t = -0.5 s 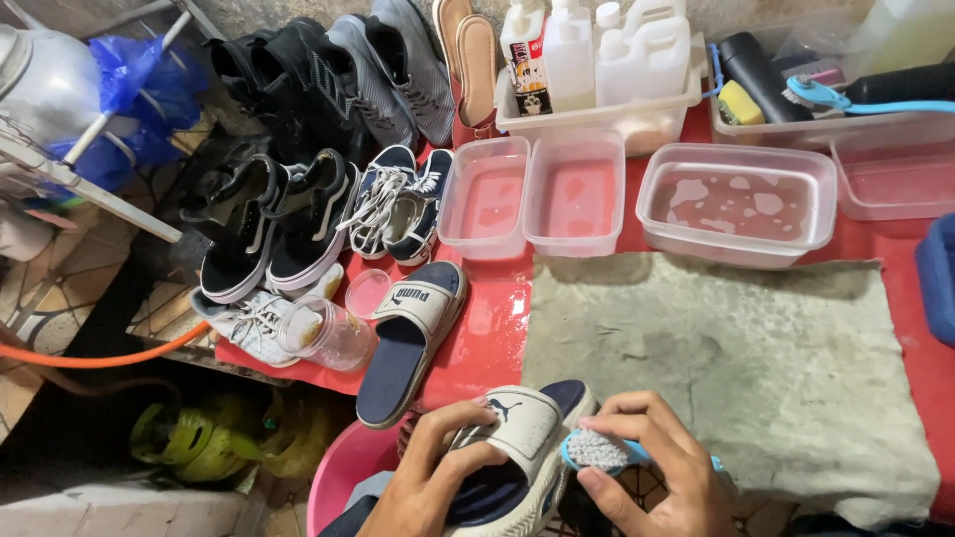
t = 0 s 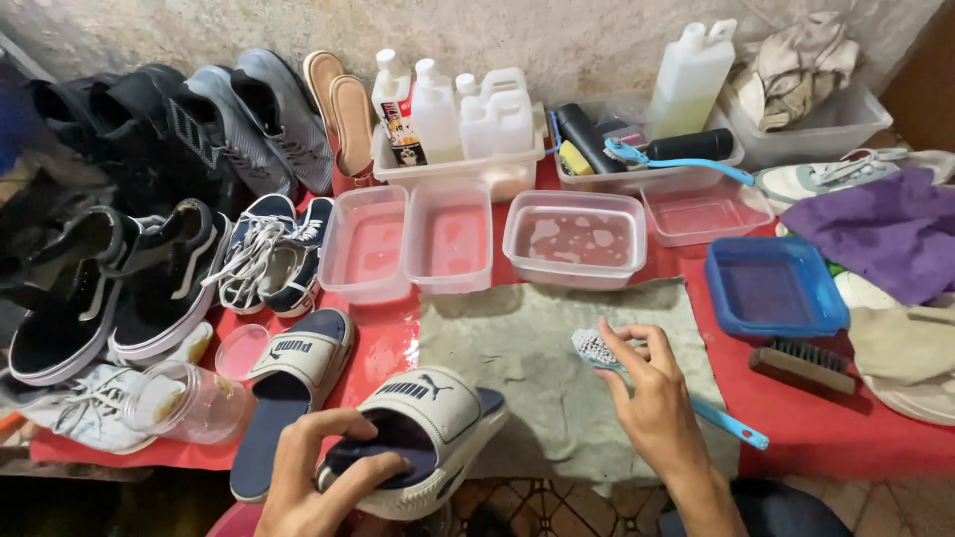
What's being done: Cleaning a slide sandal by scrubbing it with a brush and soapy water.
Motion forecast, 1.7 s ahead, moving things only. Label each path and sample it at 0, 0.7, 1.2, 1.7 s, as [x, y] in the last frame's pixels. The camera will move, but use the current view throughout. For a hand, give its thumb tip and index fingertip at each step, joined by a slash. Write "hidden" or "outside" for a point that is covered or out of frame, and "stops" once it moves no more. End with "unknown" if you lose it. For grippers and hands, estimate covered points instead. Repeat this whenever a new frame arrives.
white and navy Puma slide sandal: [416, 437] [481, 384] [490, 388] [482, 392]
light blue long-handled scrub brush: [667, 389] [690, 366] [690, 366] [676, 348]
left hand: [387, 480]/[406, 468] [430, 434]/[409, 398] [429, 431]/[407, 401] [416, 427]/[412, 388]
right hand: [598, 374]/[599, 322] [589, 392]/[593, 333] [594, 392]/[599, 357] [688, 372]/[690, 366]

